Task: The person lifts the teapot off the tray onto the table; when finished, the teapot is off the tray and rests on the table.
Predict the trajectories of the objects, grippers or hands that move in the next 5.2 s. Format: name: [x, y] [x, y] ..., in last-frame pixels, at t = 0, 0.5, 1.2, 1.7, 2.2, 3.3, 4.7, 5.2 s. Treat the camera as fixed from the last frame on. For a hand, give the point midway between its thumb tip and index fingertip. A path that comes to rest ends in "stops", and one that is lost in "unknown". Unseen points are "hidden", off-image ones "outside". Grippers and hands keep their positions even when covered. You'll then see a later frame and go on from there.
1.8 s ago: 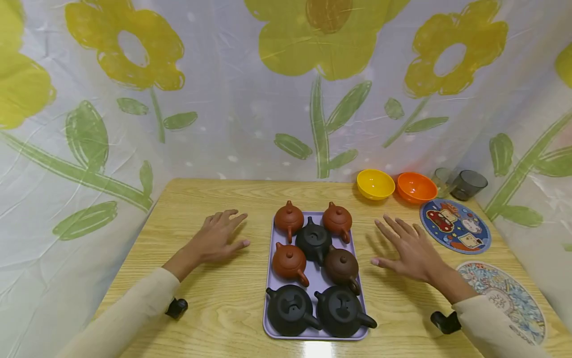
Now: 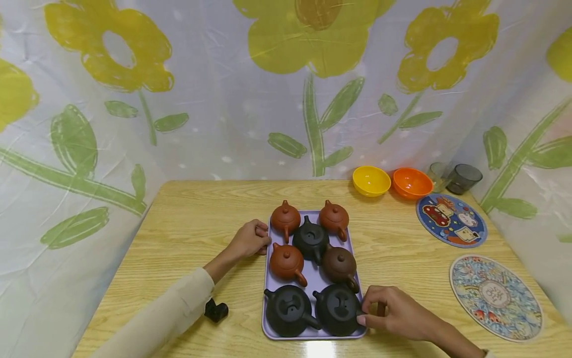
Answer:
black teapot: [338, 309] [338, 310] [349, 314] [357, 284] [361, 249] [372, 216] [364, 213] [364, 214]
right hand: [352, 316] [353, 314] [365, 311] [375, 283] [380, 249] [384, 216] [374, 208] [385, 204]

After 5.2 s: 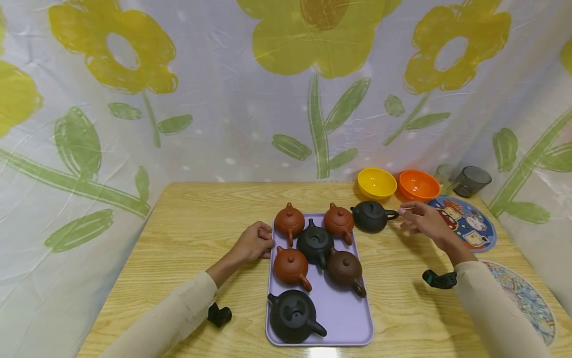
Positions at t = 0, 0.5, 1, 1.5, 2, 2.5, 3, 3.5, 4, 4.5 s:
dark brown teapot: [344, 270] [344, 270] [344, 270] [344, 270] [344, 270] [344, 271] [344, 270] [345, 273] [351, 273] [360, 267]
right hand: [391, 206] [396, 217] [379, 243] [356, 272] [349, 282] [347, 284] [349, 283] [352, 285] [360, 284] [371, 273]

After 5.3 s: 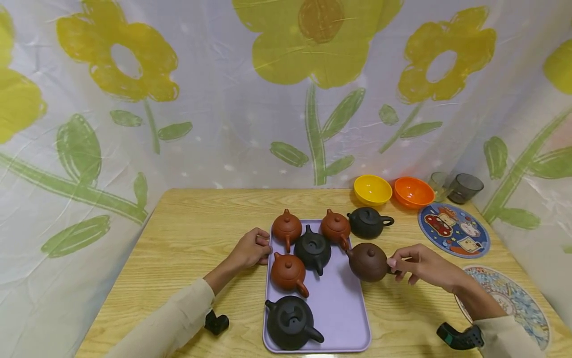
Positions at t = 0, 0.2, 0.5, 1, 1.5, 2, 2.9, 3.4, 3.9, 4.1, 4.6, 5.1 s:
right hand: [382, 265] [385, 261] [388, 257] [389, 253] [385, 250] [384, 247] [393, 231] [363, 261] [323, 300] [313, 316] [305, 336] [304, 330]

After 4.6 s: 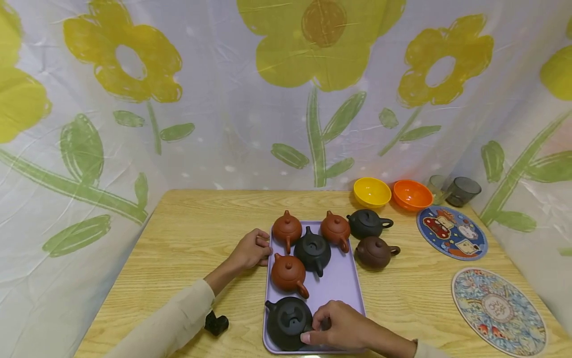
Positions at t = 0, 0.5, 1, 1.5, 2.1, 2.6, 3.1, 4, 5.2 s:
black teapot: [290, 323] [290, 324] [295, 325] [302, 322] [322, 307] [345, 302] [365, 297] [383, 291] [384, 287]
right hand: [305, 336] [304, 330] [312, 326] [319, 321] [340, 304] [362, 298] [380, 294] [398, 289] [402, 270]

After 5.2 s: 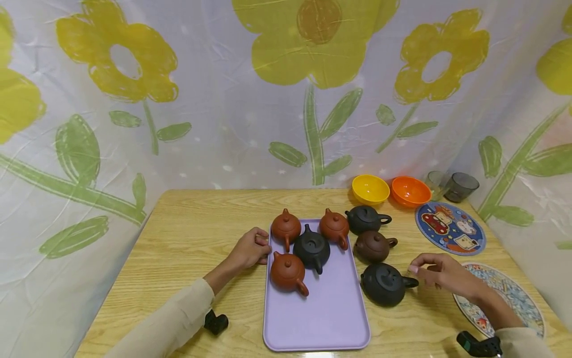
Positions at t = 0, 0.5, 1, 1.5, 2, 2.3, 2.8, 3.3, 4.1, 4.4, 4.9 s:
red clay teapot: [288, 272] [288, 272] [288, 272] [288, 272] [287, 272] [288, 274] [291, 280] [296, 284] [319, 301] [338, 315] [366, 329]
right hand: [401, 266] [367, 268] [320, 282] [300, 285] [291, 285] [291, 290] [297, 291] [306, 296] [335, 307] [359, 316] [387, 328]

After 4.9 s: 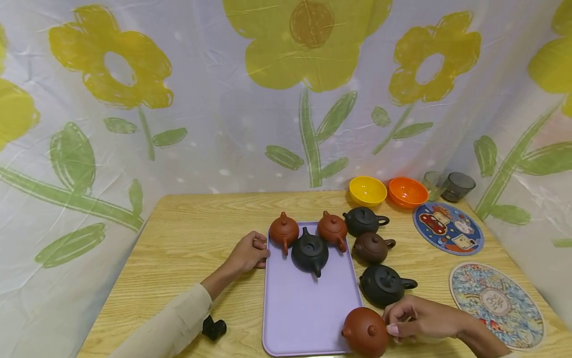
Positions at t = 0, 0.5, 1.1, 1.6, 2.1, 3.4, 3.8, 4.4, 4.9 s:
red clay teapot: [366, 332] [389, 337] [395, 331] stops
right hand: [386, 330] [407, 334] [413, 327] [410, 322] unknown

